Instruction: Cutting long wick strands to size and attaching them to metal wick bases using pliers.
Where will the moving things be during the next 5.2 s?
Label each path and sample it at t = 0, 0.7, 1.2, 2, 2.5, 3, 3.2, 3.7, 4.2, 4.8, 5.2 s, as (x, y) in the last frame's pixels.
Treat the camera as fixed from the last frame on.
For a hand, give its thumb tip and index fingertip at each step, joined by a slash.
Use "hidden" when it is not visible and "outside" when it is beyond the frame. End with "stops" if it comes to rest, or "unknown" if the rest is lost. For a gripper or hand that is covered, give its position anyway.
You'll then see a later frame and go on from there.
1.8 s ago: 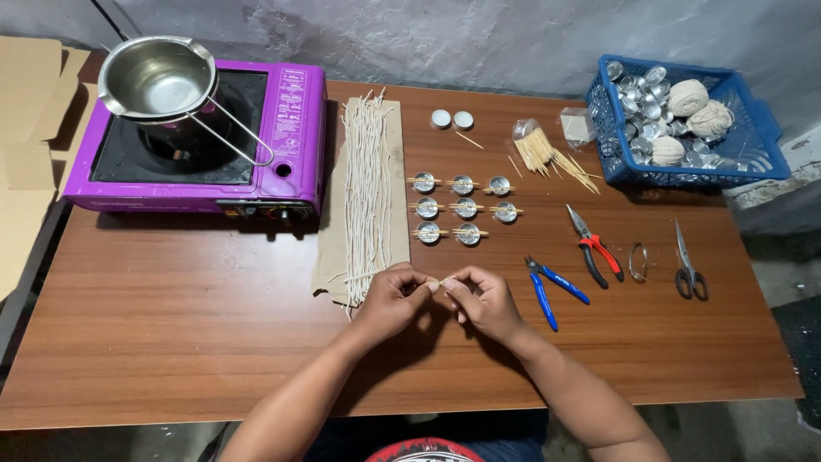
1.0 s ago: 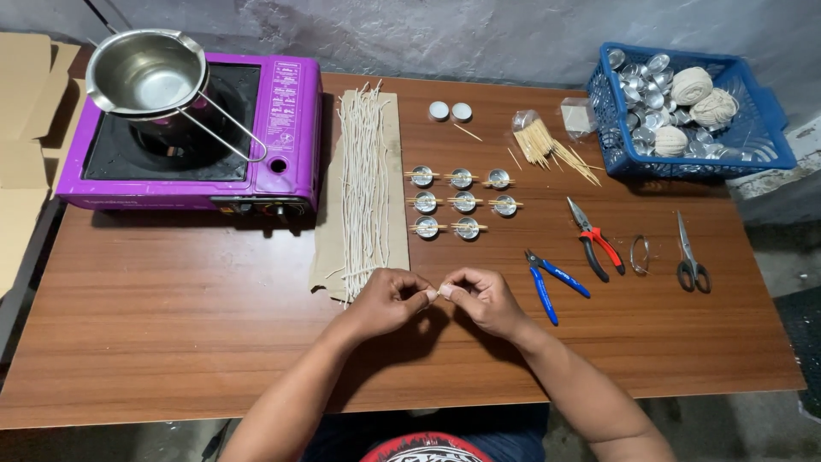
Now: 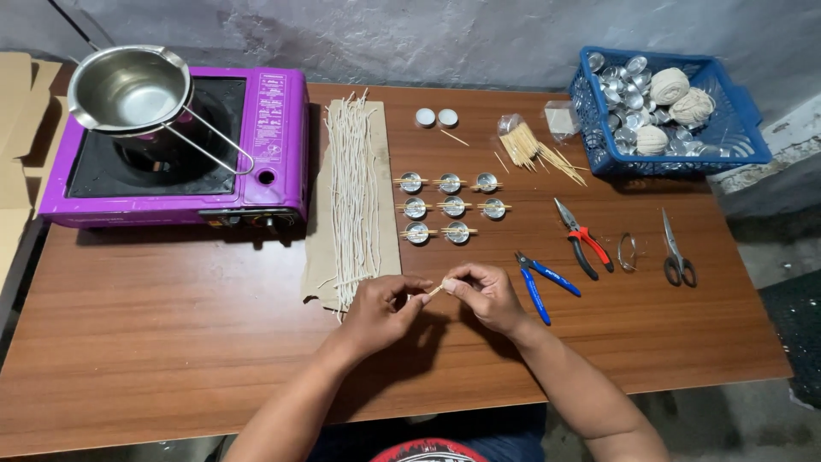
wooden toothpick holder with wick: (434, 293) (432, 289) (430, 294) (430, 292) (429, 290) (430, 288) (430, 289) (426, 274) (418, 267) (422, 270) (424, 271)
blue-handled cutters: (538, 280) (538, 280) (538, 280) (538, 280) (538, 280) (538, 280) (538, 280) (538, 280) (535, 273) (451, 300) (446, 300)
left hand: (427, 297)/(432, 287) (429, 299)/(433, 293) (429, 301)/(428, 296) (430, 295)/(430, 292) (432, 293)/(431, 288) (433, 296)/(436, 288) (430, 292)/(430, 289) (424, 287)/(427, 283) (415, 272)/(415, 273) (421, 276)/(421, 274) (425, 279)/(425, 276)
right hand: (447, 284)/(443, 284) (442, 286)/(441, 286) (439, 291)/(438, 292) (437, 286)/(438, 289) (439, 284)/(438, 287) (438, 286)/(437, 288) (438, 288)/(436, 286) (516, 293)/(542, 260) (533, 303)/(549, 267) (455, 318)/(458, 284) (447, 312)/(453, 284)

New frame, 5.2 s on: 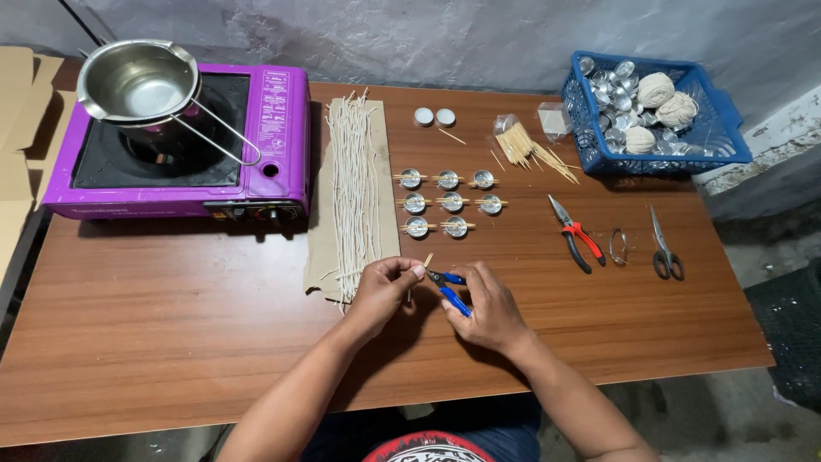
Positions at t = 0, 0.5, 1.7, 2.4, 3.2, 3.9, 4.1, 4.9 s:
wooden toothpick holder with wick: (426, 263) (425, 263) (430, 269) (427, 264) (431, 270) (426, 262) (424, 261) (411, 250)
blue-handled cutters: (449, 287) (448, 286) (454, 290) (528, 253) (546, 253) (556, 252) stops
red and black needle-nose pliers: (573, 230) (573, 230) (573, 230) (573, 230) (573, 230) (572, 227) (573, 223) (535, 231)
left hand: (427, 270)/(426, 268) (427, 270)/(427, 268) (434, 276)/(433, 273) (426, 273)/(426, 271) (427, 279)/(428, 276) (421, 271)/(423, 269) (421, 268)/(421, 268) (413, 259)/(414, 257)
right hand: (447, 304)/(454, 276) (446, 301)/(454, 276) (446, 300)/(456, 287) (512, 264)/(530, 261) (534, 262)/(560, 250) (581, 237)/(583, 230) (583, 230)/(585, 222) (542, 256)/(524, 238)

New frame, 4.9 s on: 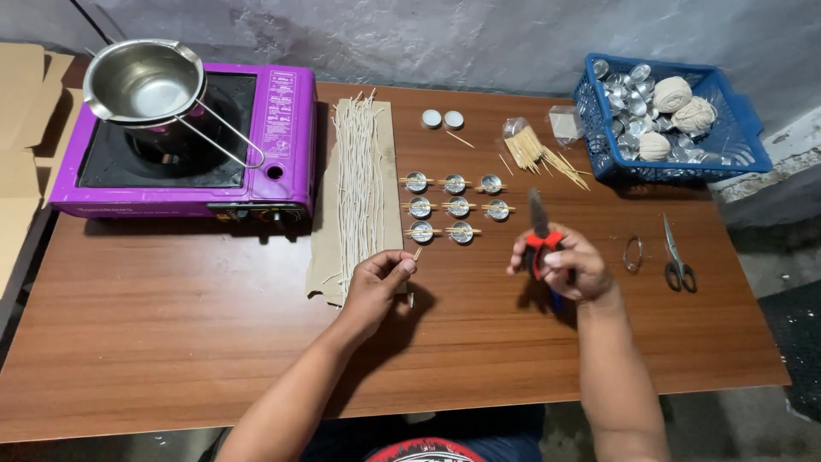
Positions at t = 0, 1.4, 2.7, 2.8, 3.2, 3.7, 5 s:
wooden toothpick holder with wick: (416, 255) (417, 262) (424, 279) (425, 278) (429, 287) (433, 299) (426, 265)
red and black needle-nose pliers: (543, 241) (468, 279) (473, 284) (473, 284) (476, 288) (475, 296) (471, 278)
left hand: (417, 264)/(418, 262) (413, 267)/(416, 267) (421, 283)/(422, 287) (422, 281)/(422, 285) (426, 289)/(425, 293) (431, 304)/(429, 306) (415, 268)/(411, 253)
right hand: (549, 265)/(531, 246) (471, 294)/(484, 294) (474, 294)/(489, 293) (475, 295)/(489, 293) (476, 305)/(488, 300) (475, 309)/(488, 305) (460, 305)/(477, 294)

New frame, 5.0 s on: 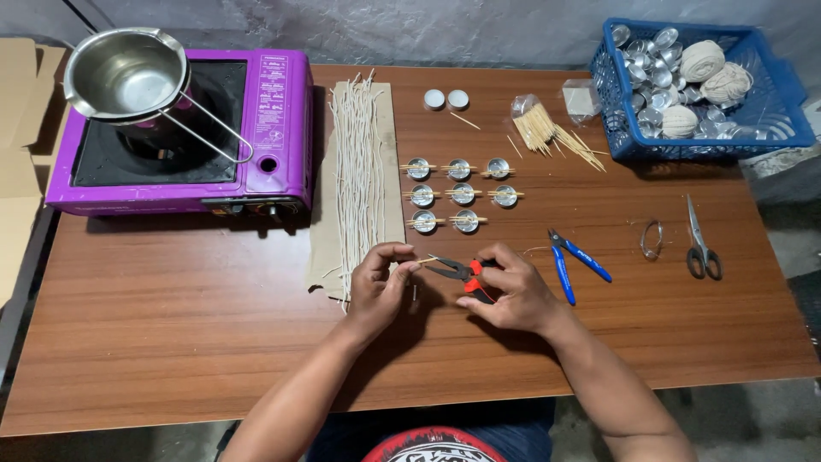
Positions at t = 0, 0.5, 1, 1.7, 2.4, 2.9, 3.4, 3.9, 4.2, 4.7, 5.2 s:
wooden toothpick holder with wick: (425, 261) (430, 274) (431, 274) (434, 279) (436, 276) stops
left hand: (413, 264)/(409, 248) (424, 274)/(398, 289) (424, 275)/(398, 294) (426, 275)/(399, 294) (426, 276)/(404, 287) (429, 271)/(428, 268) (429, 275)/(430, 273) stops
right hand: (461, 301)/(479, 289) (461, 299)/(479, 294) (463, 297)/(481, 294) (466, 294)/(485, 293) (472, 293)/(490, 289) (471, 288)/(490, 288) (471, 290)/(490, 291) (467, 305)/(488, 299) stops

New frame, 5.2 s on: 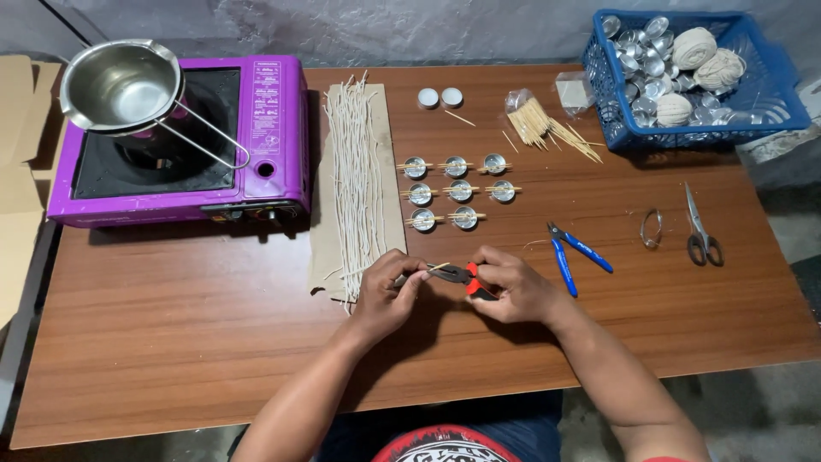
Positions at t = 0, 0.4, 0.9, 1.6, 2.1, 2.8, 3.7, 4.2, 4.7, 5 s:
wooden toothpick holder with wick: (436, 267) (441, 282) (444, 291) (443, 291) (448, 292) (446, 292) (450, 314) (448, 317) (443, 319) (444, 326)
red and black needle-nose pliers: (470, 277) (473, 291) (477, 304) (475, 304) (478, 305) (475, 307) (484, 309) (482, 311) stops
left hand: (426, 271)/(427, 270) (433, 286)/(432, 283) (435, 298)/(435, 298) (435, 297)/(436, 295) (439, 300)/(439, 300) (438, 300)/(436, 299) (445, 324)/(443, 323) (444, 326)/(440, 327) (437, 330)/(435, 327) (436, 333)/(435, 332)
right hand: (469, 299)/(492, 294) (473, 310)/(496, 304) (475, 326)/(502, 316) (476, 326)/(500, 316) (476, 329)/(503, 319) (472, 332)/(499, 323) (487, 322)/(513, 318) (482, 330)/(506, 323) stops

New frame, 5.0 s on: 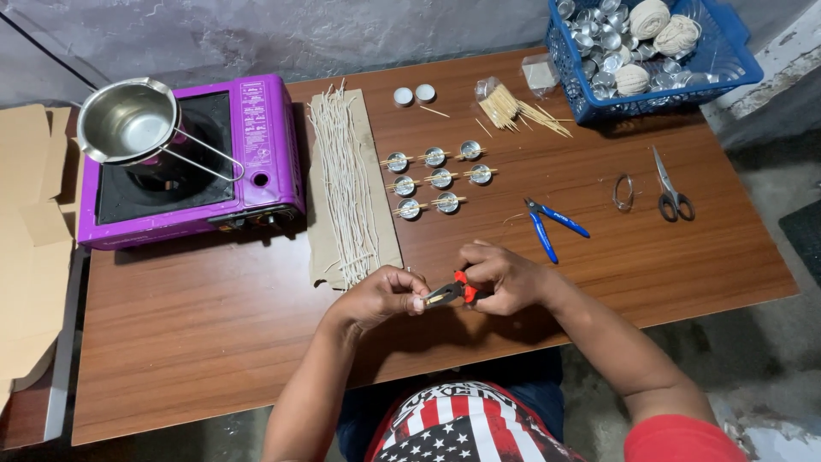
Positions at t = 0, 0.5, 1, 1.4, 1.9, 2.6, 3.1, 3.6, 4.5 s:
wooden toothpick holder with wick: (432, 300) (425, 292) (424, 259) (423, 255) (421, 253) (423, 252) (423, 250) (404, 237) (398, 240)
red and black needle-nose pliers: (462, 287) (459, 287) (457, 273) (456, 270) (456, 270) (459, 264) (458, 265) (514, 203) (566, 178)
left hand: (426, 307)/(425, 307) (422, 301)/(421, 300) (417, 268)/(416, 264) (414, 265)/(413, 261) (414, 264)/(413, 260) (419, 265)/(417, 259) (419, 263)/(417, 258) (398, 247)/(397, 243) (387, 253)/(391, 244)
right hand: (462, 304)/(491, 290) (461, 303)/(485, 291) (451, 298)/(480, 286) (450, 292)/(475, 283) (450, 292)/(476, 282) (455, 289)/(480, 277) (458, 289)/(480, 277) (516, 226)/(528, 218) (556, 192)/(570, 188)

